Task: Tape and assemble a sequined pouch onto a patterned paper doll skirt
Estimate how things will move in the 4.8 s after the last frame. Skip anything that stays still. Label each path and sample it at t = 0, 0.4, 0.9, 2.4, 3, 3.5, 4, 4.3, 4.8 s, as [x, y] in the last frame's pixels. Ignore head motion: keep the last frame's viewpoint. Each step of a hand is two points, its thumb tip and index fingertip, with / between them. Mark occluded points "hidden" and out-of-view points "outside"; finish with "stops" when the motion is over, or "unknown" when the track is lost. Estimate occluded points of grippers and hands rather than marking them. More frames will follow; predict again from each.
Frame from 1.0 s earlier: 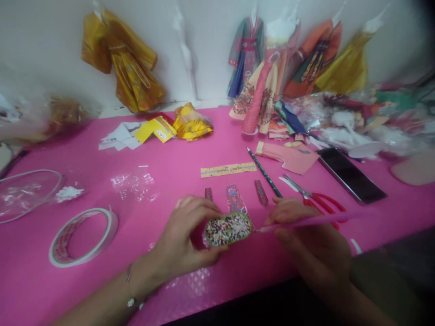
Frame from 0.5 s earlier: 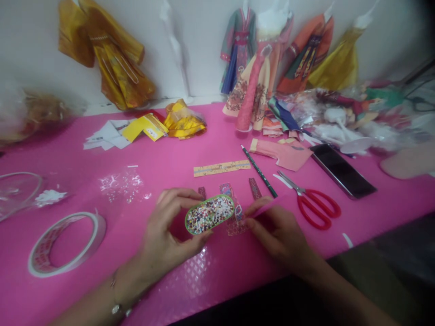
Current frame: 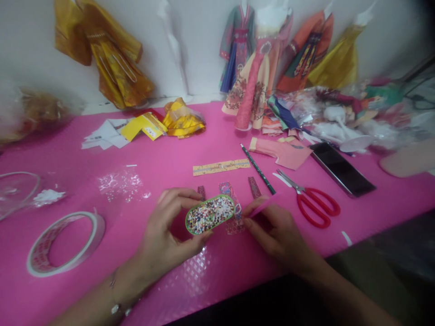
green oval tin of multicolored beads: [210, 215] [210, 215] [211, 215] [218, 228] [224, 239] [226, 240] [227, 246] stops
pink picker pencil: [266, 204] [265, 204] [265, 204] [297, 210] [323, 225] [299, 265] [262, 280] [283, 268] [282, 271]
left hand: [210, 226]/[204, 208] [210, 227]/[205, 207] [210, 228]/[204, 208] [217, 244]/[213, 217] [223, 262]/[220, 226] [224, 264]/[223, 227] [227, 265]/[225, 231] stops
right hand: [245, 219]/[244, 217] [245, 219]/[244, 218] [245, 220]/[244, 219] [265, 213]/[263, 207] [278, 226]/[278, 222] [262, 248]/[253, 257] [243, 272]/[227, 279] [250, 252]/[238, 260] [251, 246]/[236, 255]

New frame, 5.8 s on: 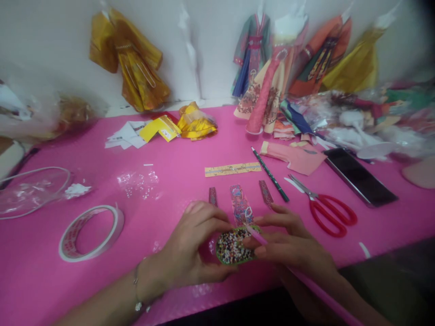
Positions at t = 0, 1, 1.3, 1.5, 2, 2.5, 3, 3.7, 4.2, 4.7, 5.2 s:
green oval tin of multicolored beads: [240, 246] [241, 247] [243, 249] [243, 248] [242, 248] [242, 249] [243, 247] [221, 209] [222, 212] stops
pink picker pencil: [299, 274] [310, 272] [320, 271] [334, 262] [316, 266] [311, 265] [319, 260] [289, 210] [281, 211] stops
left hand: [236, 266]/[238, 232] [237, 266]/[240, 232] [240, 271]/[242, 235] [240, 269]/[242, 235] [239, 269]/[242, 234] [240, 269]/[242, 235] [239, 269]/[241, 235] [219, 219]/[212, 204] [221, 219]/[215, 204] stops
right hand: [263, 248]/[248, 256] [273, 248]/[263, 254] [271, 251]/[267, 258] [287, 252]/[270, 242] [268, 252]/[256, 257] [268, 252]/[254, 255] [269, 250]/[258, 253] [267, 217]/[260, 219] [261, 219]/[257, 223] stops

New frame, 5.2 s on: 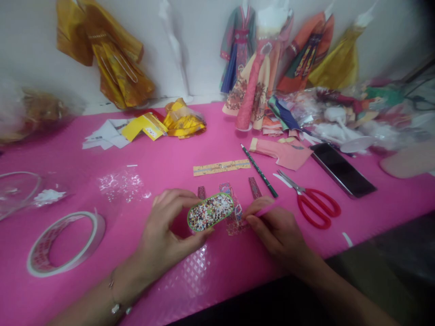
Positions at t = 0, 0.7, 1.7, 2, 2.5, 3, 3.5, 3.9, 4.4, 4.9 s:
green oval tin of multicolored beads: [211, 213] [211, 213] [213, 216] [213, 217] [218, 235] [232, 266] [231, 262] stops
pink picker pencil: [268, 208] [267, 208] [292, 214] [290, 214] [276, 201] [268, 204] [265, 205] [264, 206] [270, 202] [266, 205]
left hand: [209, 223]/[203, 206] [210, 225]/[204, 206] [212, 228]/[206, 209] [212, 229]/[206, 210] [214, 252]/[215, 222] [223, 284]/[236, 247] [224, 278]/[242, 246] [223, 280]/[239, 245] [223, 282]/[239, 247] [224, 278]/[242, 243]
right hand: [249, 217]/[245, 220] [248, 218]/[244, 221] [271, 208]/[263, 201] [269, 206]/[262, 200] [254, 211]/[250, 208] [251, 216]/[248, 218] [250, 215]/[247, 217] [248, 216]/[246, 219] [250, 214]/[248, 217] [247, 219]/[242, 219]

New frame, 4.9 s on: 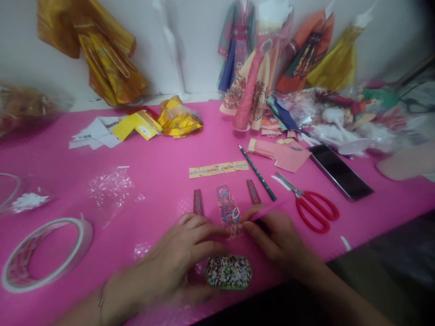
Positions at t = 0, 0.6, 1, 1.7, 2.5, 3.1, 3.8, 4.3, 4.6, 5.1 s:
green oval tin of multicolored beads: [229, 272] [229, 272] [229, 272] [229, 272] [230, 269] [226, 258] [230, 250] stops
pink picker pencil: [265, 210] [263, 212] [262, 212] [261, 214] [284, 227] [274, 248] [278, 244] stops
left hand: [221, 289]/[240, 251] [220, 290]/[239, 253] [221, 293]/[237, 254] [221, 293]/[237, 252] [221, 289]/[236, 250] [223, 289]/[226, 243] [217, 323]/[212, 258] outside/[231, 254] [205, 308]/[218, 247] [209, 317]/[218, 253]
right hand: [246, 224]/[241, 225] [244, 225]/[240, 226] [244, 225]/[240, 226] [242, 225]/[239, 228] [252, 222]/[245, 216] [240, 278]/[246, 243] [243, 268]/[250, 242] stops

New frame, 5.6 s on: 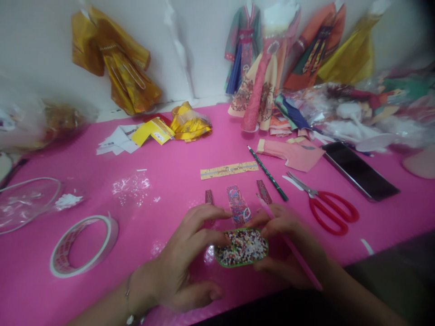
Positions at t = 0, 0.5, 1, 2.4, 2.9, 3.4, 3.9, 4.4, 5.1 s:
left hand: [225, 305]/[232, 245] [229, 313]/[242, 249] [227, 311]/[238, 242] [225, 303]/[239, 244] [221, 295]/[236, 243] [220, 286]/[236, 242] [222, 287]/[236, 245] [217, 252]/[232, 252] [239, 291]/[230, 227]

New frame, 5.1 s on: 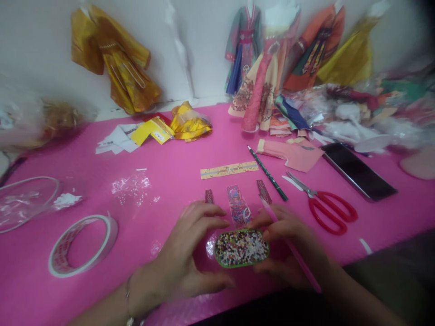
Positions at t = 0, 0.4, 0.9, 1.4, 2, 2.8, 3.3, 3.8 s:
green oval tin of multicolored beads: [241, 248] [241, 249] [225, 248] [227, 230] [242, 259] [241, 263] [242, 262] [248, 268]
pink picker pencil: [290, 244] [291, 245] [315, 241] [342, 234] [318, 266] [310, 271] [314, 270] [297, 208]
left hand: [239, 290]/[230, 227] [236, 273]/[233, 233] [225, 266]/[218, 229] [222, 243]/[219, 217] [239, 277]/[241, 238] [239, 282]/[241, 244] [240, 282]/[242, 242] [240, 290]/[247, 251]
right hand: [258, 265]/[266, 243] [256, 270]/[263, 240] [285, 234]/[287, 220] [302, 219]/[296, 202] [270, 256]/[263, 264] [265, 259]/[258, 270] [267, 260]/[259, 271] [270, 219]/[271, 215]

